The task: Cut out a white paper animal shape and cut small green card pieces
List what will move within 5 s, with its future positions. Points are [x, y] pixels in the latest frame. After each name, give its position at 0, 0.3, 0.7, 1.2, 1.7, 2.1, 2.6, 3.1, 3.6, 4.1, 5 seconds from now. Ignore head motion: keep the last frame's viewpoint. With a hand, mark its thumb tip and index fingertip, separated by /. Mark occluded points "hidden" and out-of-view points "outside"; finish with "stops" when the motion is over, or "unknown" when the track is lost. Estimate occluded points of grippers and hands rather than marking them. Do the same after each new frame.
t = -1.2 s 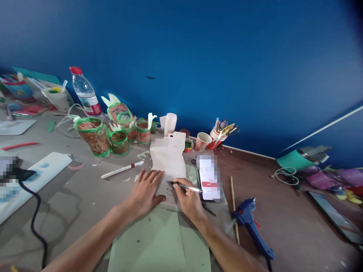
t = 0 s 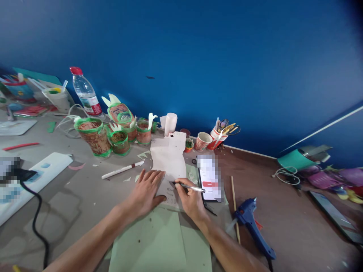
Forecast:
pen with black grip: [188, 187] [189, 187] [190, 187] [190, 187] [190, 186] [195, 183] [193, 183] [194, 184] [192, 184] [192, 184] [196, 184]
right hand: [178, 184]/[175, 182] [179, 183]/[174, 183] [179, 184]/[175, 183] [180, 184]/[176, 183] [180, 183]/[175, 182] [184, 180]/[181, 181] [183, 181]/[179, 183] [183, 182]/[180, 183] [182, 182]/[179, 183] [182, 182]/[179, 183] [185, 181]/[182, 184]

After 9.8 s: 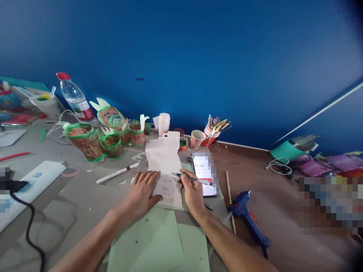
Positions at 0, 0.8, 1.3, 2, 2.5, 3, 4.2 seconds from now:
white paper animal cutout: [164, 167] [164, 167] [164, 167] [172, 159] [173, 154] [159, 139] [112, 100]
pen with black grip: [191, 178] [182, 186] [182, 184] [205, 184] [206, 189] [174, 179] [179, 200]
left hand: [159, 194]/[160, 174] [154, 186]/[155, 168] [151, 179]/[149, 164] [140, 165]/[135, 155] [156, 181]/[158, 172] [149, 172]/[147, 165] [124, 163]/[112, 154]
right hand: [183, 174]/[179, 171] [178, 184]/[180, 167] [178, 179]/[179, 166] [193, 173]/[193, 165] [193, 173]/[192, 166] [180, 187]/[177, 164] [188, 166]/[182, 162]

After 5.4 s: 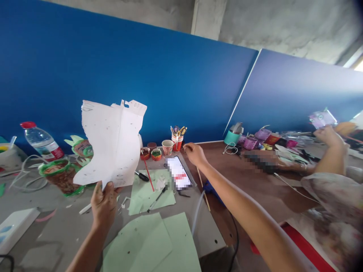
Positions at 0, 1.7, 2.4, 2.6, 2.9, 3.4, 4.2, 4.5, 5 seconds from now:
white paper animal cutout: [111, 144] [122, 153] [122, 158] [132, 160] [143, 163] [146, 167] [143, 162] [136, 160] [134, 159]
black-handled scissors: [181, 134] [141, 190] [141, 201] [131, 202] [120, 203] [123, 206] [127, 205] [155, 187] [168, 192]
left hand: [114, 181]/[109, 183] [122, 185]/[116, 179] [121, 183]/[116, 180] [128, 185]/[123, 180] [134, 187]/[131, 183] [137, 190]/[136, 183] [137, 189]/[135, 181] [132, 185]/[129, 179] [125, 183]/[121, 176]
right hand: [186, 149]/[182, 148] [157, 187]/[159, 187] [159, 194]/[159, 193] [150, 195]/[151, 196] [136, 207]/[138, 200] [140, 217]/[134, 190] [142, 210]/[138, 201] [149, 197]/[148, 177] [166, 201]/[162, 195]

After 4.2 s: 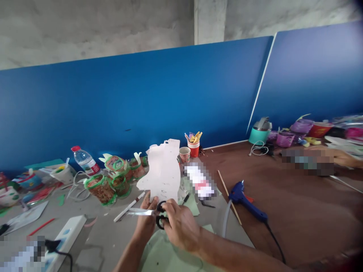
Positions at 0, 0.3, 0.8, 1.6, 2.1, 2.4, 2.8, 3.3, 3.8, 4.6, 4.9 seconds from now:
white paper animal cutout: [162, 172] [156, 171] [154, 169] [155, 170] [159, 171] stops
black-handled scissors: [152, 214] [175, 197] [189, 202] [189, 227] [181, 209] [177, 207] stops
left hand: [159, 198]/[157, 191] [155, 195]/[152, 189] [148, 193]/[145, 186] [149, 193]/[146, 184] [161, 197]/[158, 187] [163, 197]/[159, 188] [163, 197]/[159, 189] stops
right hand: [166, 220]/[161, 210] [171, 207]/[168, 187] [188, 211]/[184, 206] [190, 242]/[187, 237] [176, 218]/[176, 216] [172, 216]/[172, 214] [173, 212]/[172, 211] [172, 215]/[173, 212] stops

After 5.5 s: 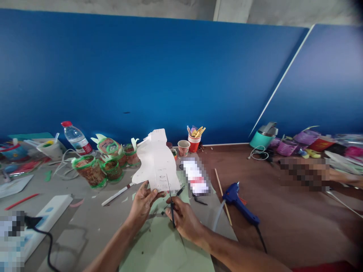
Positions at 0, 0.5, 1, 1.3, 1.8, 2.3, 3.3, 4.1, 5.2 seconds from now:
white paper animal cutout: [157, 161] [157, 161] [157, 161] [156, 160] [158, 162] [153, 160] [167, 165] [165, 161] [159, 164]
black-handled scissors: [171, 199] [171, 201] [171, 200] [171, 199] [171, 203] [174, 204] [185, 180] [177, 180] [171, 204]
left hand: [159, 189]/[157, 181] [160, 189]/[158, 183] [159, 190]/[156, 182] [158, 189]/[155, 183] [157, 189]/[153, 183] [150, 186]/[148, 180] [166, 204]/[169, 192] [159, 194]/[163, 191] [156, 188]/[157, 183]
right hand: [165, 209]/[167, 207] [166, 209]/[167, 209] [168, 209]/[168, 208] [169, 210]/[168, 208] [167, 212]/[167, 209] [173, 213]/[173, 215] [175, 186]/[178, 178] [167, 185]/[171, 177] [166, 222]/[166, 209]

